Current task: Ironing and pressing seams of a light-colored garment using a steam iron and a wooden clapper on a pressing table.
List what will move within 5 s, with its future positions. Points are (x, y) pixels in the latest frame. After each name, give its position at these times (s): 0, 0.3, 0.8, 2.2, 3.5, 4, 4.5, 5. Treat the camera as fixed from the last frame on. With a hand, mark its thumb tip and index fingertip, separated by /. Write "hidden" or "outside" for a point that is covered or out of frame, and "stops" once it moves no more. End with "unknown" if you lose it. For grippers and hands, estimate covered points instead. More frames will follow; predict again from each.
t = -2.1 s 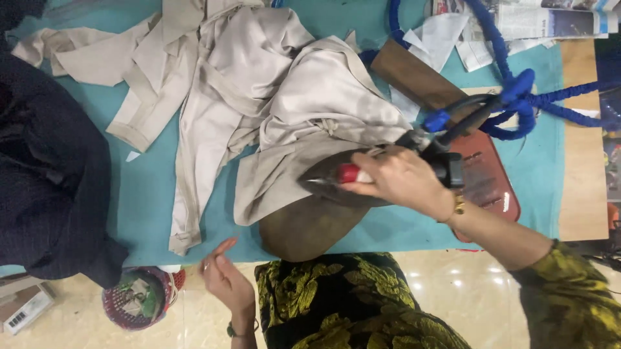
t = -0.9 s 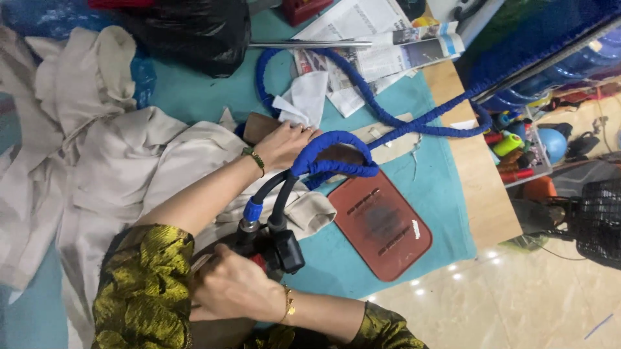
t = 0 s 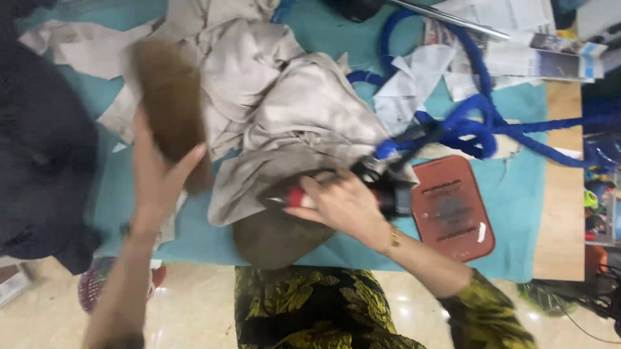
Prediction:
steam iron with red handle: (335, 197) (318, 189) (313, 179) (483, 222) (471, 227) stops
wooden clapper block: (173, 114) (126, 246) (134, 264) (310, 190) (106, 189) stops
cream satin garment: (281, 116) (281, 116) (281, 116) (281, 116) (281, 116) (276, 132) (261, 110) (307, 125)
left hand: (204, 143)/(146, 102) (140, 258)/(118, 249) (146, 282)/(154, 266) (327, 206)/(336, 164) (197, 171)/(191, 154) (242, 146)/(251, 147) (126, 139)/(140, 146) (259, 203)/(249, 200)
right hand: (288, 213)/(307, 187) (273, 204)/(302, 178) (270, 195)/(296, 164) (461, 209)/(483, 195) (368, 302)/(346, 286) (287, 216)/(245, 220) (389, 80)/(374, 78) (400, 165)/(401, 161)

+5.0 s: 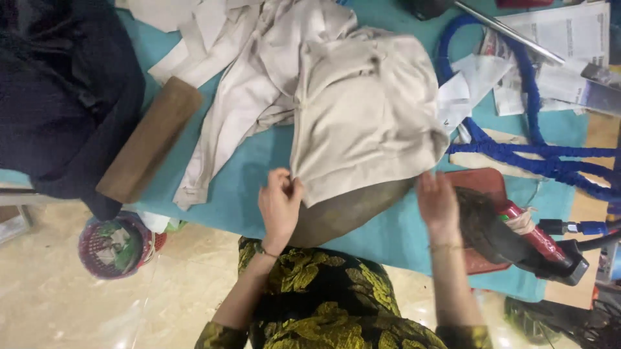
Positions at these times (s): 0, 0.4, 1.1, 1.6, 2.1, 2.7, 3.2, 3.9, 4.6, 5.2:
steam iron with red handle: (514, 235) (514, 235) (512, 230) (495, 232) (375, 157) (407, 168) (394, 174) (360, 182) (385, 159) (386, 197)
cream satin garment: (354, 111) (357, 105) (359, 106) (359, 105) (350, 102) (348, 103) (350, 104) (343, 100) (329, 101) (341, 107)
left hand: (299, 179)/(290, 174) (328, 217)/(333, 186) (379, 173)/(388, 154) (311, 181)/(293, 156) (301, 185)/(290, 186) (303, 189)/(287, 181) (310, 223)/(307, 200) (276, 133)/(273, 136) (320, 233)/(311, 196) (293, 214)/(281, 205)
right hand: (440, 166)/(440, 162) (365, 191)/(366, 162) (496, 224)/(515, 193) (490, 228)/(496, 200) (345, 155)/(362, 134) (390, 156)/(408, 142) (377, 187)/(386, 164) (331, 205)/(347, 184) (365, 157)/(387, 141) (360, 206)/(378, 191)

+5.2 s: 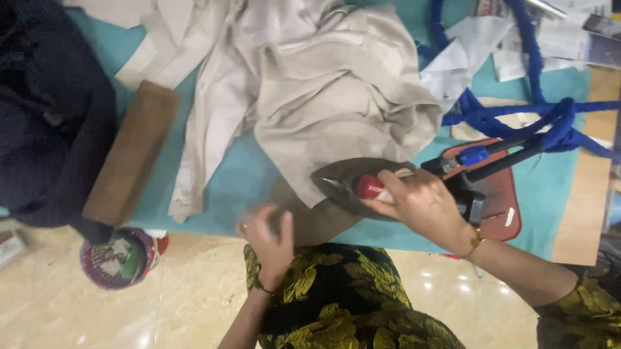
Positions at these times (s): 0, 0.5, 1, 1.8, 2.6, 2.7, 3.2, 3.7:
steam iron with red handle: (393, 192) (439, 168) (407, 171) (364, 188) (390, 210) (413, 216) (509, 205) (526, 202)
wooden clapper block: (131, 153) (131, 153) (131, 153) (131, 152) (122, 163) (119, 178) (347, 178) (348, 170)
left hand: (296, 215)/(282, 206) (292, 188)/(285, 196) (320, 227)/(314, 201) (163, 160)/(118, 130) (151, 167)/(90, 151) (150, 179)/(84, 171) (363, 187)/(365, 143) (362, 182)/(367, 141)
right hand: (365, 202)/(383, 183) (414, 153)/(436, 139) (385, 163)/(406, 147) (329, 204)/(353, 178) (361, 240)/(379, 216) (387, 242)/(399, 218) (499, 204)/(519, 187) (487, 172)/(502, 148)

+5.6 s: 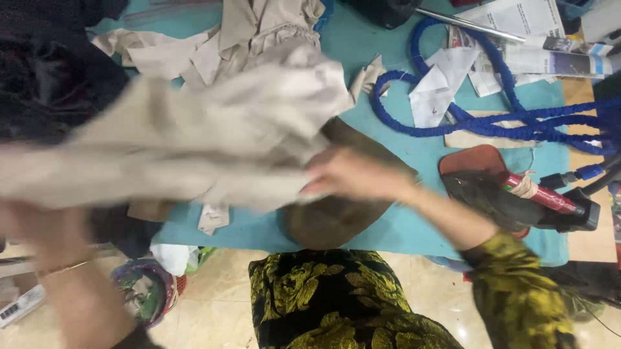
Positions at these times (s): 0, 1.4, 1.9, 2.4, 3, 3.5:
cream satin garment: (204, 136) (299, 180) (314, 189) (309, 178) (299, 175) (275, 173)
brown tailor's pressing ham: (344, 189) (411, 195) (423, 235) (411, 221) (396, 217) (368, 201)
left hand: (23, 171)/(32, 152) (253, 214)/(229, 209) (231, 164)/(229, 168) (346, 238)/(322, 208) (361, 230)/(354, 206) (289, 123)/(293, 128)
right hand: (304, 199)/(300, 194) (402, 167)/(398, 166) (442, 228)/(431, 219) (432, 211)/(411, 203) (404, 185)/(402, 184) (393, 192)/(397, 161)

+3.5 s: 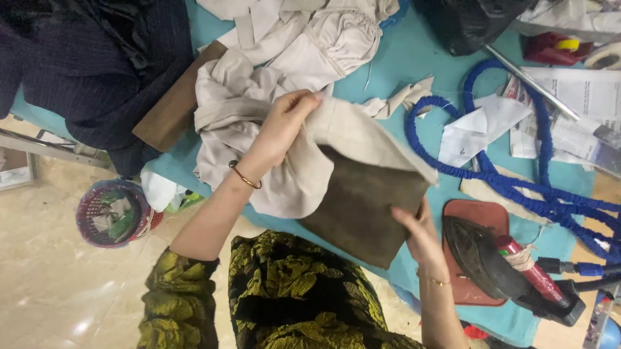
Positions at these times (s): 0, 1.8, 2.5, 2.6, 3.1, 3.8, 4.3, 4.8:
cream satin garment: (286, 141) (345, 195) (313, 180) (316, 180) (320, 178) (312, 169) (317, 172) (323, 168)
left hand: (319, 99)/(321, 106) (286, 137)/(271, 114) (255, 127)/(243, 136) (256, 131)/(242, 137) (273, 148)/(282, 129) (256, 145)/(265, 127) (317, 194)/(316, 163) (289, 178)/(287, 145)
right hand: (392, 208)/(408, 180) (444, 204)/(430, 193) (432, 223)/(422, 223) (444, 221)/(431, 216) (423, 214)/(448, 196) (366, 148)/(354, 133) (396, 167)/(384, 154) (405, 158)/(399, 143)

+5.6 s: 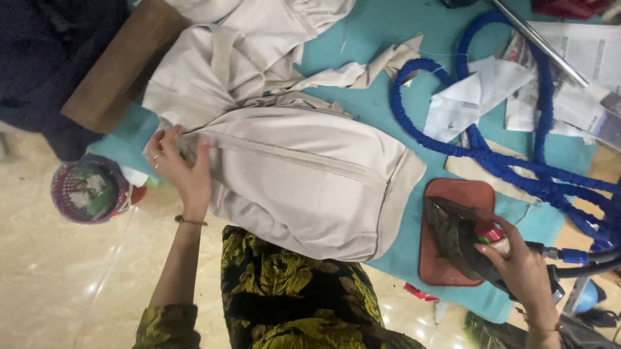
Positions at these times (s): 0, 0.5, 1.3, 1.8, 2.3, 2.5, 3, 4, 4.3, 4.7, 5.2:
steam iron with red handle: (487, 247) (341, 178) (397, 199) (291, 146) (429, 223) (468, 250) (488, 256) (493, 264) (493, 264) (487, 251) (379, 193)
cream satin garment: (286, 160) (279, 155) (276, 154) (270, 156) (281, 158) (281, 157) (301, 161) (289, 165) (289, 162) (287, 161) (280, 155)
left hand: (205, 138)/(185, 128) (205, 125)/(180, 122) (200, 123)/(179, 119) (189, 128)/(175, 120) (191, 128)/(179, 122) (193, 132)/(178, 125) (257, 143)/(256, 139) (312, 186)/(321, 154) (279, 191)/(282, 156) (270, 192)/(268, 163) (250, 179)/(249, 152)
right hand: (480, 251)/(496, 219) (317, 182)/(335, 151) (384, 200)/(403, 180) (252, 159)/(269, 130) (419, 211)/(436, 193) (460, 232)/(481, 220) (467, 225)/(498, 209) (370, 194)/(384, 165) (419, 207)/(443, 185) (472, 242)/(489, 221) (345, 201)/(361, 174)

